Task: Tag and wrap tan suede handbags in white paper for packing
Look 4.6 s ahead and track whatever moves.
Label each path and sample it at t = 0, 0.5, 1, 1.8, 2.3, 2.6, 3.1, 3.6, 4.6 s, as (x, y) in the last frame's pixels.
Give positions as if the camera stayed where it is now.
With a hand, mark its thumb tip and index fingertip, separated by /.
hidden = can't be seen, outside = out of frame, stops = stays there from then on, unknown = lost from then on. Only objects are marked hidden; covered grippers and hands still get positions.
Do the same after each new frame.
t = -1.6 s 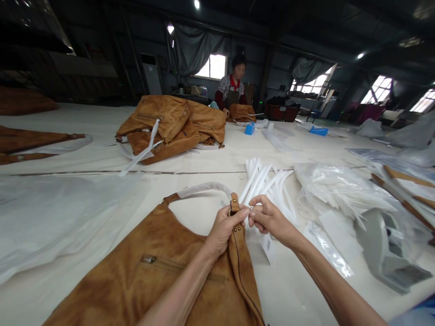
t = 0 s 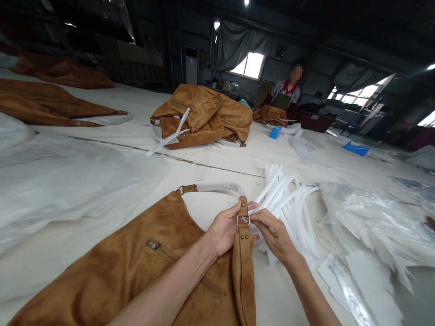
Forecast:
tan suede handbag: (165, 267) (165, 262) (171, 255) (180, 255) (179, 258) (175, 261) (165, 271) (165, 271) (180, 250)
white barcode hang tag: (272, 254) (265, 251) (262, 250) (267, 245) (269, 245) (270, 246) (273, 248) (279, 216) (259, 208)
left hand: (242, 201)/(253, 205) (248, 203)/(252, 212) (250, 214)/(252, 216) (268, 203)/(263, 207) (269, 210)/(265, 200) (272, 217)/(265, 219) (277, 203)/(273, 214) (262, 213)/(264, 203) (258, 206)/(254, 198)
right hand: (256, 221)/(248, 224) (254, 221)/(255, 229) (254, 220)/(254, 226) (265, 216)/(263, 222) (271, 214)/(268, 220) (271, 214)/(269, 220) (284, 251)/(274, 235) (280, 221)/(275, 218) (263, 212)/(259, 218)

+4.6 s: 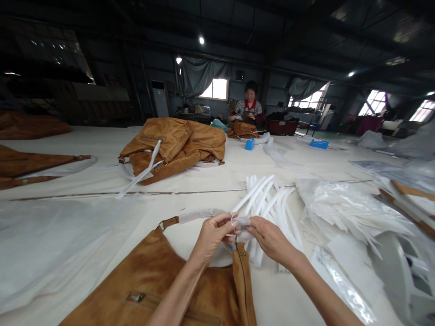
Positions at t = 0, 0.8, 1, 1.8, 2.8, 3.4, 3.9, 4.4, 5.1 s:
tan suede handbag: (167, 297) (166, 294) (169, 304) outside (181, 305) (172, 295) outside outside outside
white barcode hang tag: (243, 224) (234, 230) (239, 229) hidden hidden (261, 263) stops
bunch of white foam strips: (270, 206) (270, 206) (270, 206) (270, 206) (266, 209) (284, 205) (287, 211) stops
left hand: (239, 223)/(237, 215) (233, 222)/(234, 224) (233, 223)/(239, 223) (308, 204)/(309, 192) (220, 219)/(226, 220) (192, 196)/(198, 193) (88, 289)/(111, 256) outside unknown
right hand: (247, 227)/(244, 234) (235, 229)/(234, 237) (249, 232)/(245, 229) (259, 320)/(256, 296) (248, 205)/(238, 205) (276, 215)/(266, 213) (281, 283)/(275, 273) (267, 272)/(272, 248) outside

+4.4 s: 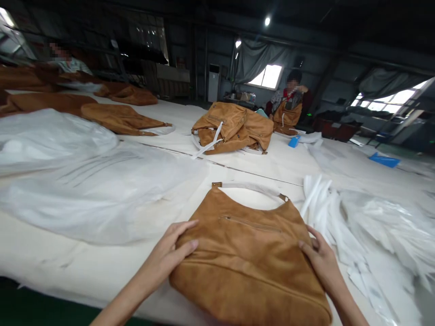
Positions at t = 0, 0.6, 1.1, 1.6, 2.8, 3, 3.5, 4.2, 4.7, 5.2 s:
tan suede handbag: (248, 254) (237, 245) (235, 235) (234, 226) (233, 223) (239, 211) (250, 197) (229, 216) (226, 218) (230, 214)
small white wrapping paper: hidden hidden hidden hidden hidden hidden hidden (390, 275) (304, 236) (298, 229)
right hand: (300, 240)/(304, 229) (259, 289)/(267, 290) unknown

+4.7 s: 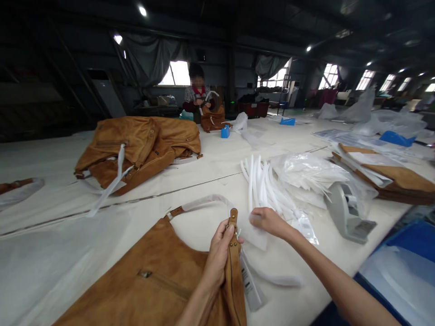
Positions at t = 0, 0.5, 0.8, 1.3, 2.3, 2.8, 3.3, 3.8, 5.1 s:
tan suede handbag: (156, 285) (162, 275) (157, 282) (144, 303) (166, 276) (160, 280) (155, 283) (153, 287) (200, 219)
small white wrapping paper: (254, 230) (244, 229) (243, 227) (233, 231) (229, 223) (224, 225) (225, 228) (228, 231) (252, 222)
left hand: (234, 225)/(235, 222) (234, 225)/(234, 216) (237, 225)/(231, 216) (224, 216)/(213, 208) (231, 216)/(226, 217) (212, 214)/(219, 221) (225, 222)/(233, 217) (228, 221)/(233, 225) (255, 226)/(250, 222)
right hand: (251, 218)/(254, 221) (242, 225)/(234, 222) (242, 213)/(236, 217) (237, 217)/(237, 215) (240, 220)/(238, 217) (232, 219)/(231, 229) (229, 220)/(230, 232) (229, 225)/(228, 232) (253, 209)/(247, 214)

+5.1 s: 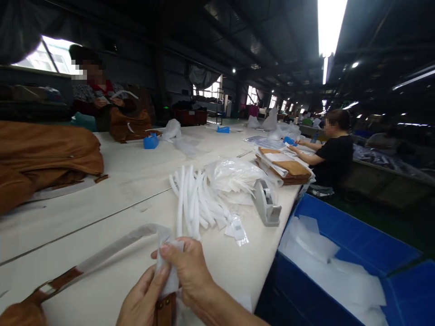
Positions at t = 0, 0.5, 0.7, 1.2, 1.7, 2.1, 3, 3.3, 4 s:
tan suede handbag: (41, 315) (41, 324) outside outside outside outside outside outside outside
small white wrapping paper: (168, 263) (170, 266) (170, 267) (172, 270) (171, 273) (178, 275) (178, 279) (172, 282) (178, 280)
piece of clear tape: hidden (269, 197) (274, 199) (275, 201) (279, 229) (212, 266) (182, 279) (173, 280) hidden
right hand: (160, 248)/(160, 254) (269, 199)/(268, 202) (273, 197)/(275, 202) (275, 194)/(277, 201) (276, 223)/(283, 231) (213, 261)/(218, 269) (181, 278)/(189, 282) (172, 281)/(177, 288) (158, 281)/(159, 282)

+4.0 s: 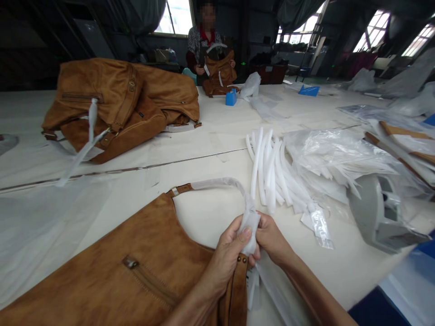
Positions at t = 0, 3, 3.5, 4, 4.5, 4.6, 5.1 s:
tan suede handbag: (136, 279) (239, 246) (219, 263) (192, 287) outside outside outside
small white wrapping paper: (249, 232) (255, 220) (261, 217) (261, 217) hidden hidden hidden
small white wrapping paper: hidden hidden hidden (358, 202) (228, 235) (223, 233) (205, 244)
right hand: (239, 229)/(237, 226) (259, 238)/(257, 216) (348, 183)/(356, 177) (366, 195)/(371, 203) (234, 231)/(233, 220) (223, 228)/(223, 218) (196, 234)/(200, 218)

